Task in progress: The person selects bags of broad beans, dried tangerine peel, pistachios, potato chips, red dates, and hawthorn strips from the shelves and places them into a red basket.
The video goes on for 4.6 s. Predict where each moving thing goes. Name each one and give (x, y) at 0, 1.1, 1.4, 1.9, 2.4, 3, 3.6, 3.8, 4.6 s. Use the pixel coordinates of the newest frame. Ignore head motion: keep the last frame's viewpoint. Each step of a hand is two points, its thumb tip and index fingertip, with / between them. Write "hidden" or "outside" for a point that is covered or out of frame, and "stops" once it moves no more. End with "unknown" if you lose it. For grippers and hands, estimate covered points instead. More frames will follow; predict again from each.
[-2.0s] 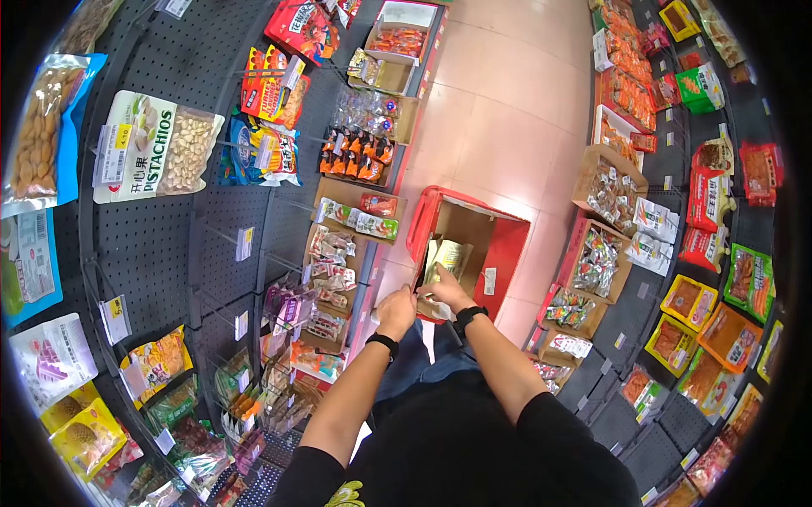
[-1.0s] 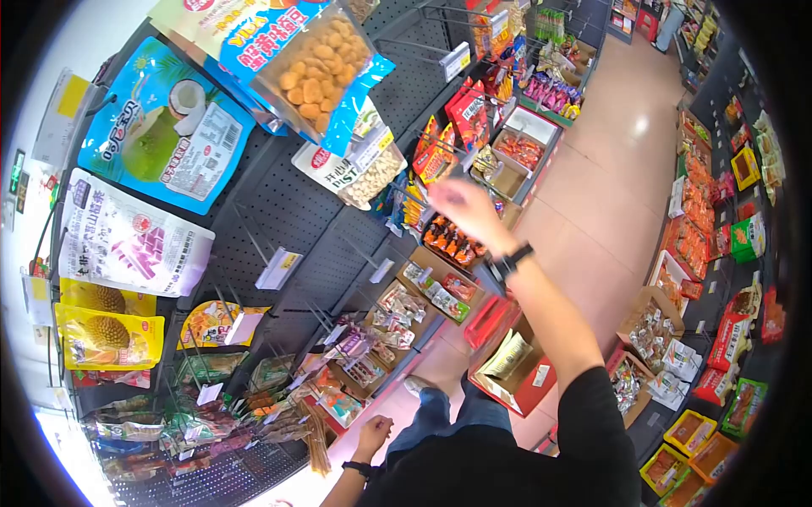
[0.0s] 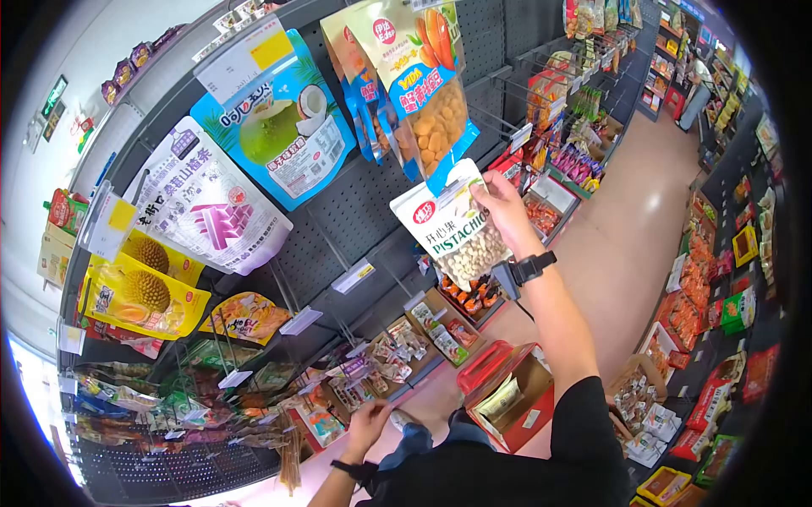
white pistachio bags: (453, 226) (451, 350) (423, 408) (424, 426) (441, 445) (505, 444) (534, 419) (533, 417) (511, 408)
left hand: (388, 407)/(388, 406) (425, 368)/(427, 353) (404, 426)/(400, 403) (401, 448)/(394, 424) (417, 454)/(430, 436) (480, 450)/(506, 432) (496, 410)/(496, 393) (495, 407)/(493, 403) (496, 406)/(492, 404)
right hand: (473, 185)/(474, 187) (492, 320)/(492, 324) (460, 387)/(460, 390) (446, 422)/(469, 396) (477, 454)/(490, 440) (522, 447)/(521, 437) (543, 425)/(542, 422) (542, 423)/(541, 421) (517, 411)/(519, 413)

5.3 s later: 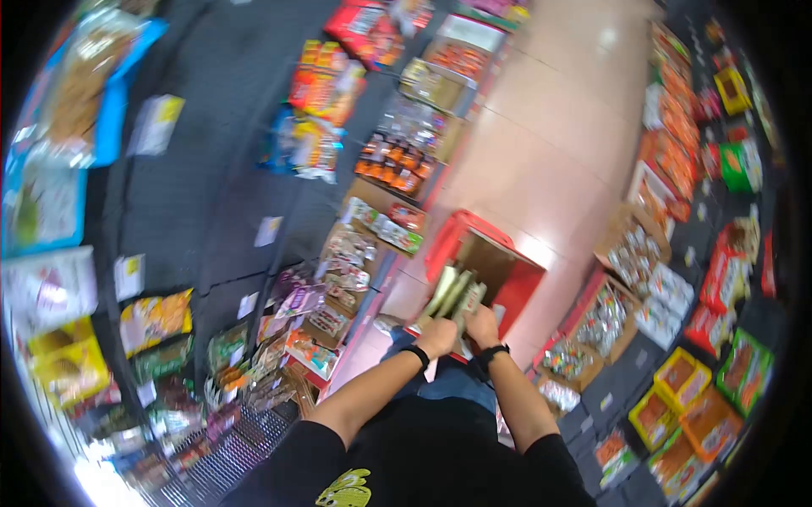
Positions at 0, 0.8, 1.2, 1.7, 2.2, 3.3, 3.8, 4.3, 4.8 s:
yellow snack bag: (156, 321) (156, 321) (156, 321) (162, 336) (188, 385) (244, 419) (244, 437) stops
green raisin bags: (164, 359) (164, 359) (164, 359) (164, 359) (164, 359) (164, 359) (163, 357) (166, 370) (183, 408)
left hand: (449, 336)/(448, 336) (311, 400)/(312, 391) (278, 420)/(286, 420) (256, 436)/(262, 436) (191, 410)/(193, 390) (239, 438)/(238, 430) (240, 454)/(239, 447) stops
right hand: (465, 311)/(469, 310) (408, 307)/(415, 310) (177, 327)/(175, 305) (152, 338)/(150, 324) (164, 382)/(164, 370) (198, 391)/(201, 385) (157, 369)/(150, 344) (159, 378)/(156, 370) (161, 406)/(164, 400)

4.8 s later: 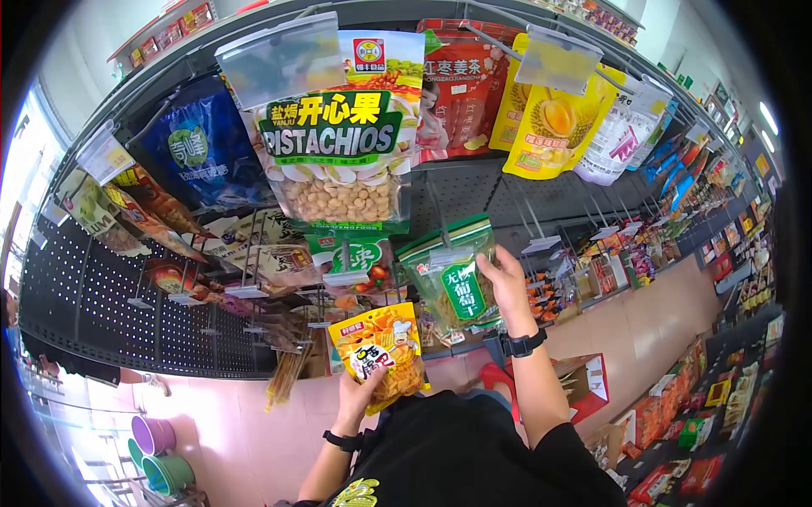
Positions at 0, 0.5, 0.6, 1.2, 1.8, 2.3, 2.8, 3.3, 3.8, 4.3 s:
yellow snack bag: (379, 355) (402, 348) (419, 344) (542, 364) (610, 388) (593, 407) (593, 412) (583, 411) (581, 367) (581, 370)
green raisin bags: (455, 280) (473, 324) (486, 336) (565, 386) (599, 402) (618, 410) (619, 419) (606, 423) (591, 410) (567, 402)
left hand: (384, 370)/(377, 361) (414, 361)/(408, 352) (435, 359)/(430, 349) (554, 391)/(552, 373) (604, 399)/(611, 385) (591, 406)/(603, 397) (583, 408)/(596, 402) (575, 405)/(586, 402) (585, 373)/(588, 366) (586, 379)/(587, 371)
right hand: (479, 255)/(474, 254) (498, 301)/(490, 295) (509, 314)/(502, 309) (585, 380)/(580, 377) (637, 390)/(620, 386) (619, 413)/(606, 404) (614, 412)/(610, 409) (605, 414)/(601, 417) (594, 405)/(589, 411) (568, 398)/(565, 403)

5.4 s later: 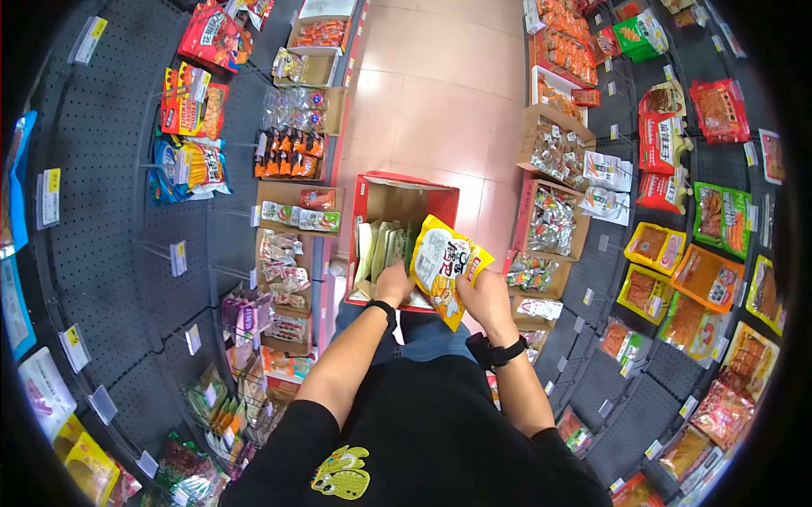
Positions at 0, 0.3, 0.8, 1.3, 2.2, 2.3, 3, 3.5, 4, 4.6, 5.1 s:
yellow snack bag: (445, 269) (445, 270) (415, 259) (413, 256) (415, 261) (410, 265) hidden hidden hidden hidden hidden
green raisin bags: (407, 247) (407, 250) (406, 250) (403, 251) (397, 267) (397, 267) hidden hidden hidden hidden hidden
green red-date bag: hidden hidden hidden hidden (193, 480) (193, 480) (197, 479) (203, 487) outside outside outside
left hand: (413, 276)/(402, 266) (405, 275)/(401, 274) (401, 287)/(395, 288) (398, 277)/(397, 279) (293, 395)/(292, 387) (288, 415)/(287, 407) (220, 486)/(215, 482) (225, 494)/(228, 493) outside outside/(257, 501) outside
right hand: (461, 278)/(471, 280) (456, 274)/(463, 272) (409, 263)/(417, 259) (411, 273)/(421, 270) (408, 265)/(418, 260) (400, 262)/(413, 257) (215, 462)/(206, 450) (212, 483)/(201, 475) (236, 506)/(228, 498) (212, 482)/(191, 466) (200, 468)/(179, 455)

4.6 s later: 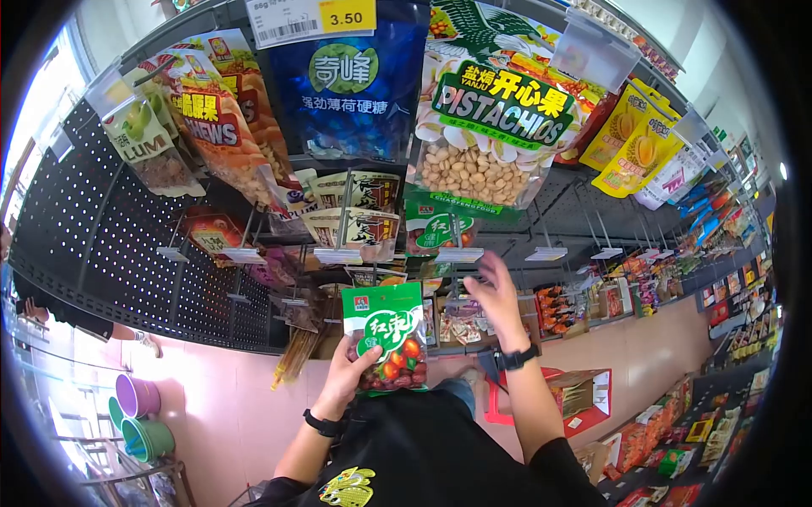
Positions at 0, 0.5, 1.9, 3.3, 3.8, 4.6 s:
green red-date bag: (386, 337) (358, 341) hidden hidden hidden hidden
green red-date bag: (440, 227) (432, 239) (389, 332) hidden (362, 333) hidden
green red-date bag: hidden hidden (430, 216) (448, 274) (423, 328) (537, 389)
left hand: (380, 349)/(373, 333) (357, 351)/(350, 335) (382, 343)/(370, 312) unknown
right hand: (466, 283)/(483, 255) (447, 256)/(459, 226) (414, 327)/(432, 318) (465, 297)/(469, 273) (448, 332)/(437, 315) (572, 387)/(555, 379)

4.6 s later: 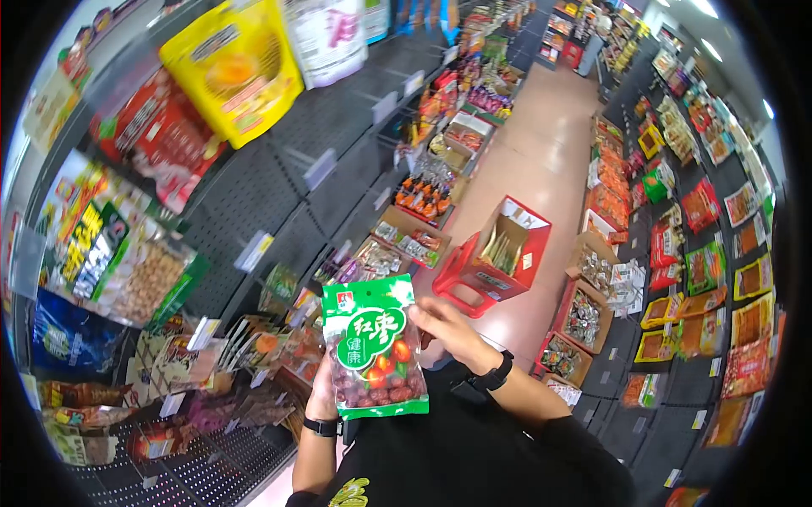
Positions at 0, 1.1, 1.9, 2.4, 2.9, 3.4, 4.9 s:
green red-date bag: hidden (491, 253) hidden hidden hidden (496, 217) (534, 226)
green red-date bag: hidden (498, 241) (474, 234) (495, 227) (522, 217) (547, 191) (538, 199)
green red-date bag: (376, 347) (576, 205) (521, 209) (513, 221) hidden hidden (539, 192)
left hand: (332, 343)/(356, 335) (493, 234)/(494, 247) (462, 216)/(460, 230) (485, 210)/(482, 219) (505, 194)/(503, 211) (491, 205)/(486, 212) (532, 232)/(523, 217)
right hand: (412, 310)/(402, 309) (581, 214)/(573, 213) (532, 218)/(530, 218) (519, 235)/(514, 233) (547, 189)/(544, 184) (566, 187)/(562, 184) (543, 231)/(539, 226)

